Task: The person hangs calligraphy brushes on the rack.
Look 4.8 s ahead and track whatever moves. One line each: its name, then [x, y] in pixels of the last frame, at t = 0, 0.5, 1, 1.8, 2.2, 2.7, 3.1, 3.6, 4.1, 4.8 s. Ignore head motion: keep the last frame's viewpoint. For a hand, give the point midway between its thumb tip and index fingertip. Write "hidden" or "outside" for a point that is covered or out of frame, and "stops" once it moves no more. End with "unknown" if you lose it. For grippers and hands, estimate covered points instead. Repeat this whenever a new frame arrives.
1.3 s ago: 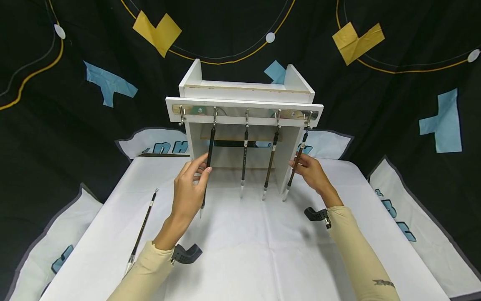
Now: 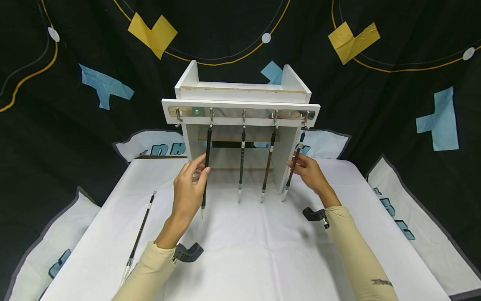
left hand: [203, 162] [204, 161] [205, 160] [210, 162] [204, 168] [153, 186] [137, 210] [138, 215] stops

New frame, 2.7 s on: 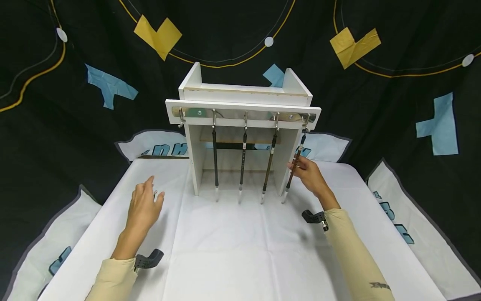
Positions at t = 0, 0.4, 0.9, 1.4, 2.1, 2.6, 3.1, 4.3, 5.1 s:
dark calligraphy brush with white label: [142, 229] [142, 229] [141, 230] [141, 230] [139, 227] [136, 217] [143, 206] [166, 175] [170, 173]
left hand: [154, 185] [138, 209] [139, 214] [142, 215] [141, 214] [139, 206] [144, 191] [166, 165] [168, 164]

